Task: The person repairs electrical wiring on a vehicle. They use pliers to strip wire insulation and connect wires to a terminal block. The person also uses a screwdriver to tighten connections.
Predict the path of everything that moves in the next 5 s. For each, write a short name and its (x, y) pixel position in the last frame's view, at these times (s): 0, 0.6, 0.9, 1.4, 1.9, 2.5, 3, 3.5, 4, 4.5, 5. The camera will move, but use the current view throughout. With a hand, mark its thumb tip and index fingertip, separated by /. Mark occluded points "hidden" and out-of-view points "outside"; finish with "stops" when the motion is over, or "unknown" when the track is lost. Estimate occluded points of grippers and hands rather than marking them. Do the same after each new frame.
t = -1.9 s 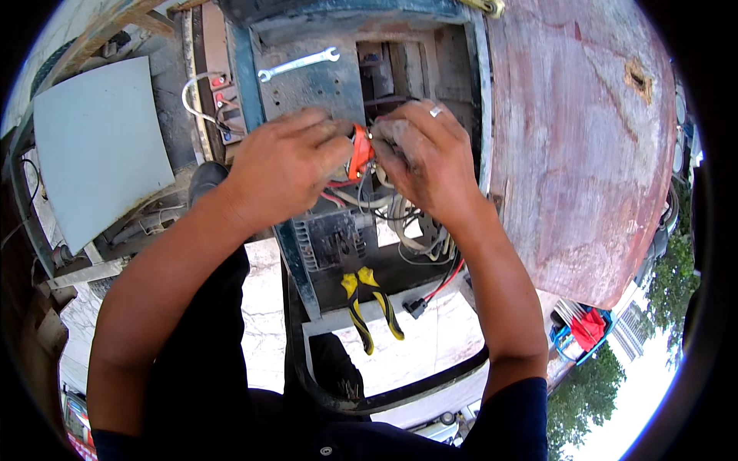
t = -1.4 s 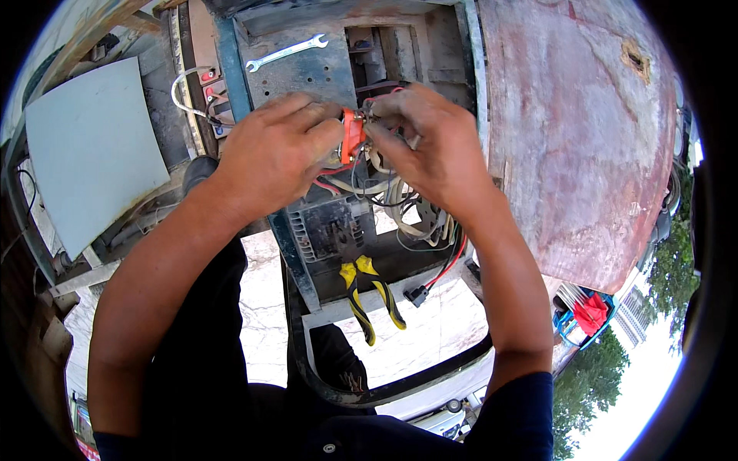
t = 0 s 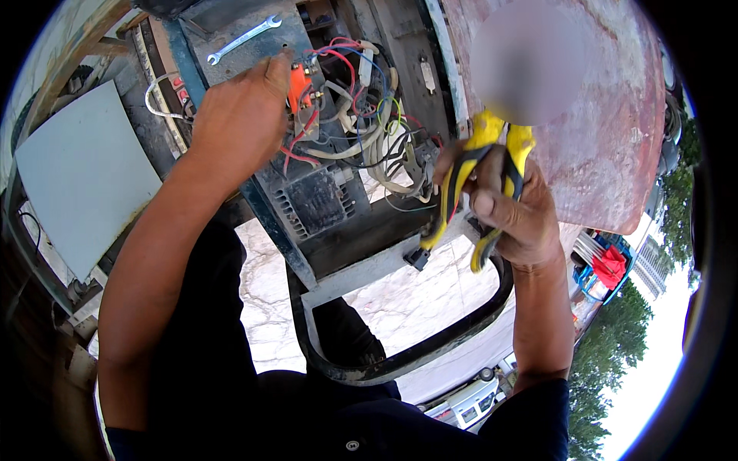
yellow and black pliers: (499, 144) (515, 95) (489, 80) (435, 97) (430, 76) (474, 68) (469, 60) (472, 66) (475, 63) (476, 65) (446, 68)
orange terminal block: (299, 89) (294, 95) (297, 100) (313, 105) (315, 106) (316, 108) (309, 113) (303, 117) (313, 114) (322, 112) (333, 109)
left hand: (272, 110)/(282, 56) (271, 124)/(275, 72) (273, 129)/(285, 71) (282, 129)/(293, 83) (300, 115)/(302, 75) (287, 129)/(293, 79) (278, 138)/(288, 82) (276, 143)/(289, 83) (306, 119)/(310, 84) (321, 111)/(317, 94) (300, 124)/(310, 88)
right hand: (469, 205)/(495, 208) (472, 145)/(477, 114) (459, 142)/(451, 121) (449, 153)/(426, 119) (442, 144)/(418, 115) (474, 132)/(456, 104) (477, 123)/(463, 82) (473, 127)/(466, 82) (483, 110)/(470, 88) (488, 122)/(475, 88) (474, 122)/(449, 76)

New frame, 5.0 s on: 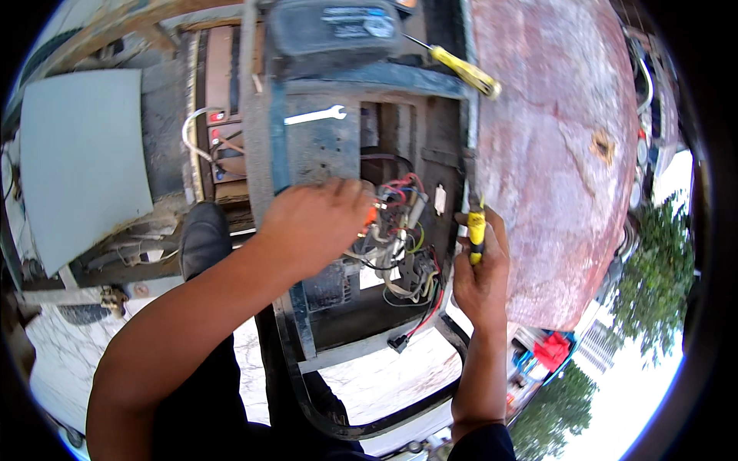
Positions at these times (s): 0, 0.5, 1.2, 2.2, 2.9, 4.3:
yellow and black pliers: (476, 222) (427, 234) (426, 224) (421, 220) (429, 224) (434, 226)
left hand: (339, 220)/(356, 190) (321, 225)/(354, 185) (324, 222)/(354, 185) (321, 222)/(351, 185) (324, 226)/(352, 192) (328, 231)/(357, 188)
right hand: (473, 253)/(467, 215) (450, 258)/(445, 238) (445, 241)/(445, 227) (441, 238)/(440, 225) (449, 240)/(441, 216) (450, 245)/(447, 228)

